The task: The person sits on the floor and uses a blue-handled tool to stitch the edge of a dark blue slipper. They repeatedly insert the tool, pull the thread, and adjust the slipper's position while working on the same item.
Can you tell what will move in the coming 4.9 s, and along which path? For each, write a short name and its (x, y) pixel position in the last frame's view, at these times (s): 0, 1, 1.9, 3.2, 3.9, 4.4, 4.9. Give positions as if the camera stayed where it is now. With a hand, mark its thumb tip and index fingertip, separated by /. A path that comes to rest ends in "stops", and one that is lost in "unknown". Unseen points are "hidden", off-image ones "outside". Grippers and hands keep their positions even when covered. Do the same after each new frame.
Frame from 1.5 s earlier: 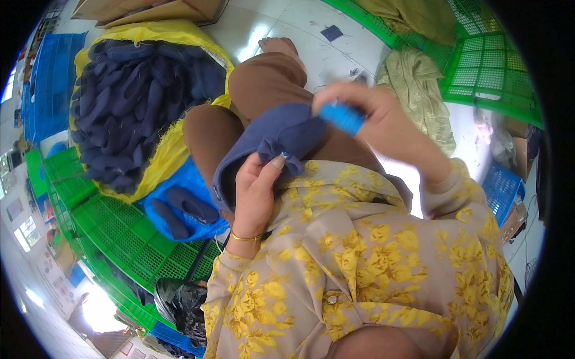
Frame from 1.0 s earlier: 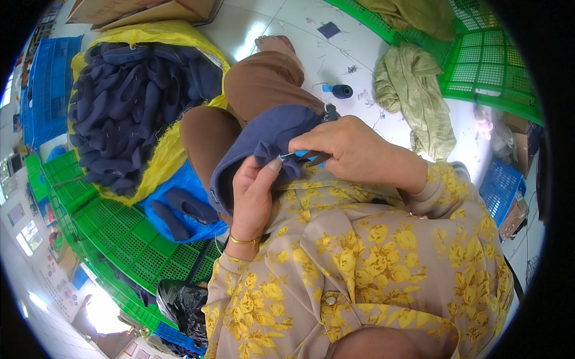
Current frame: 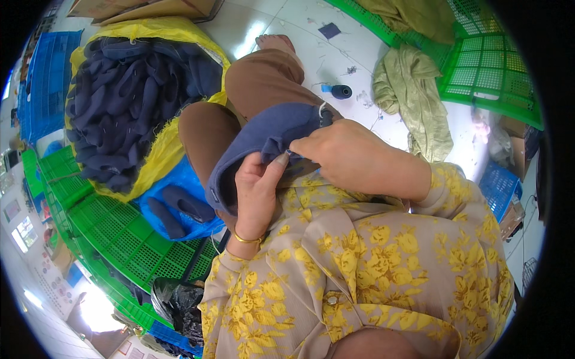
dark blue slipper with bow: (256, 143) (254, 144) (242, 145) (237, 146) (234, 153) stops
black metal thread snips: (310, 163) (294, 161) (312, 115) (292, 111) (273, 149) (272, 146) (278, 138)
left hand: (282, 159)/(284, 152) (287, 158)/(279, 153) (275, 141)/(278, 146) (274, 139)/(275, 138) (282, 149)/(282, 133) (286, 153)/(284, 136) (287, 151)/(285, 134)
right hand: (318, 160)/(311, 155) (313, 165)/(310, 158) (306, 123)/(293, 126) (295, 121)/(277, 111) (291, 148)/(279, 140) (290, 143)/(277, 136) (295, 135)/(288, 131)

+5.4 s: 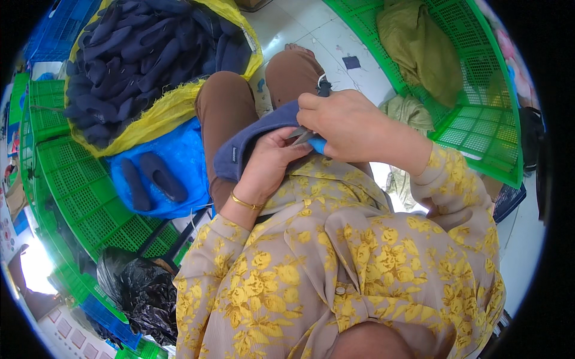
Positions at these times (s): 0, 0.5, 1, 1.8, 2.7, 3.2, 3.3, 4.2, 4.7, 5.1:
dark blue slipper with bow: (255, 131) (255, 132) (259, 134) (229, 129) (231, 135) (232, 136) (231, 135) (233, 135) (234, 133) (225, 135)
black metal thread snips: (306, 132) (306, 136) (318, 74) (373, 54) (274, 173) (273, 167) (273, 167) (268, 171) (253, 185) (242, 146)
sewing needle with dark thread: hidden hidden hidden hidden (252, 176) (250, 177) (250, 177) (250, 179) (260, 146) (276, 94)
left hand: (310, 145)/(314, 130) (310, 142)/(313, 135) (314, 134)/(317, 136) (246, 170)/(243, 153) (240, 186)/(236, 176) (240, 185)/(236, 177) (240, 187)/(236, 178) (242, 187)/(239, 178) stops
right hand: (324, 136)/(316, 127) (322, 133)/(313, 126) (290, 87)/(287, 92) (353, 52)/(336, 47) (283, 172)/(261, 171) (277, 169)/(252, 171) (277, 169)/(251, 171) (268, 176)/(250, 167) (259, 182)/(246, 181) (226, 168)/(214, 156)

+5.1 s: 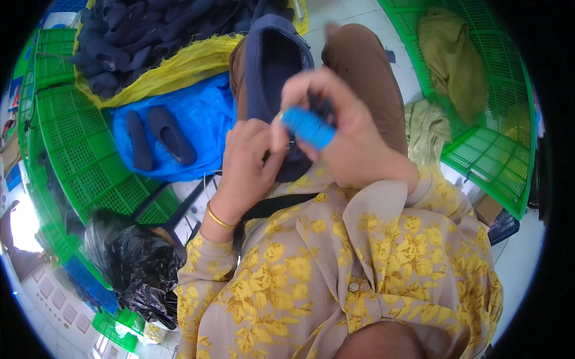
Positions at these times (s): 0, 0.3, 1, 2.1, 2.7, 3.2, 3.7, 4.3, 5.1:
black metal thread snips: (319, 108) (430, 40) (327, 141) (304, 141) (288, 139) (361, 92) (321, 156) (307, 160) (305, 147)
sewing needle with dark thread: (388, 61) (444, 12) (298, 141) (289, 142) hidden hidden (296, 146) (291, 143) (289, 142)
right hand: (289, 130)/(282, 111) (449, 47)/(432, 35) (322, 145)/(307, 138) (307, 138)/(291, 127) (301, 132)/(281, 131) (323, 110)/(317, 108) (329, 155)/(303, 144) (313, 162)/(311, 154) (306, 151)/(301, 135)

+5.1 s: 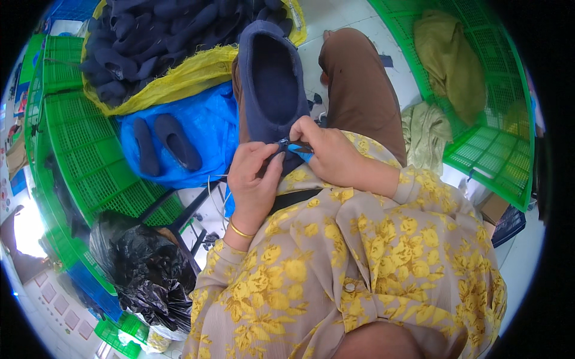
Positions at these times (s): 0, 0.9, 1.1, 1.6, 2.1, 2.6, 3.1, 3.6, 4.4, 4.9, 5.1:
dark blue slipper with bow: (273, 97) (277, 87) (291, 72) (291, 73) (301, 96) (294, 117) (300, 122) (308, 115) (328, 112) (328, 116) (332, 99)
black metal thread snips: (303, 146) (297, 133) (280, 115) (338, 89) (415, 101) (377, 127) (409, 146) (411, 95) (417, 145) (424, 150) (429, 145)
left hand: (278, 157)/(275, 146) (287, 157)/(285, 147) (290, 159)/(290, 150) (277, 126)/(287, 120) (318, 121)/(312, 115) (303, 71)/(289, 81) (300, 79)/(297, 83) (337, 55)/(318, 69) (334, 83)/(331, 76) (332, 102)/(332, 89) (334, 112)/(338, 94)
right hand: (305, 151)/(299, 135) (301, 138)/(284, 133) (275, 118)/(257, 105) (305, 97)/(296, 92) (388, 106)/(386, 93) (362, 130)/(363, 112) (387, 138)/(392, 145) (382, 98)/(398, 111) (389, 155)/(409, 165) (404, 140)/(410, 155) (411, 133)/(414, 148)

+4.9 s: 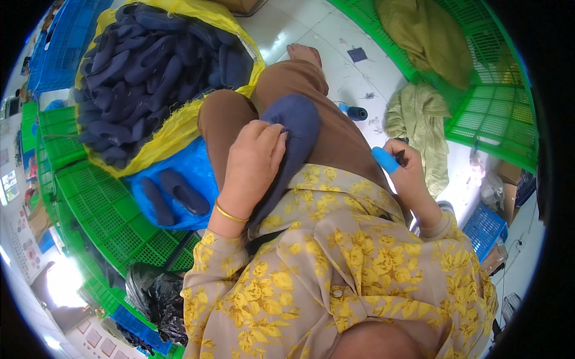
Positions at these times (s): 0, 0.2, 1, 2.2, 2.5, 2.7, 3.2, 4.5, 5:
dark blue slipper with bow: (287, 157) (288, 137) (281, 161) (278, 166) (279, 166) (279, 166) (279, 168) (289, 152) (281, 163)
black metal thread snips: (400, 156) (405, 148) (320, 136) (311, 137) (313, 137) (313, 136) (318, 129) (342, 210) (333, 152)
left hand: (287, 142)/(283, 129) (294, 148)/(291, 131) (277, 134)/(276, 129) (275, 131)/(281, 131) (274, 130)/(280, 131) (274, 130)/(281, 130) (277, 133)/(283, 132) (283, 124)/(274, 127) (284, 145)/(283, 143)
right hand: (375, 153)/(386, 164) (381, 141)/(389, 156) (307, 142)/(310, 138) (306, 143)/(297, 134) (313, 148)/(304, 135) (310, 146)/(305, 133) (300, 145)/(300, 126) (340, 248)/(313, 246) (322, 180)/(293, 171)

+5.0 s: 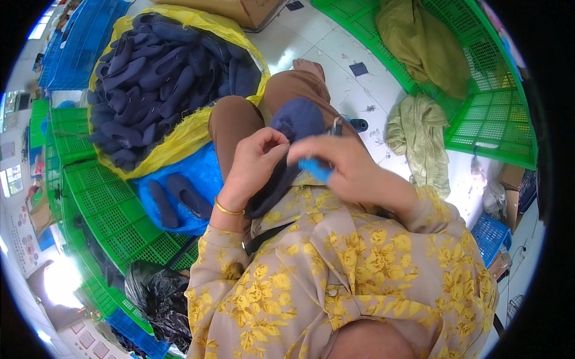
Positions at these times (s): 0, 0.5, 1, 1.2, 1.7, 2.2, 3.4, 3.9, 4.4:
dark blue slipper with bow: (283, 163) (285, 162) (288, 157) (291, 158) (292, 158) (287, 161) (290, 156) (299, 151) (298, 151)
black metal thread snips: (329, 148) (307, 139) (353, 99) (354, 100) (368, 167) (312, 141) (349, 99) (352, 100) (374, 100)
left hand: (286, 146)/(286, 145) (284, 143)/(285, 142) (280, 137)/(275, 140) (289, 134)/(275, 139) (294, 138)/(288, 143) (286, 145)/(288, 143) (287, 136)/(287, 136) (295, 138)/(296, 133) (291, 134)/(288, 132)
right hand: (319, 175)/(292, 164) (303, 139)/(292, 132) (336, 100)/(334, 98) (338, 100)/(337, 98) (354, 190)/(345, 180) (316, 144)/(297, 138) (333, 98)/(331, 99) (331, 101)/(330, 97) (352, 101)/(352, 95)

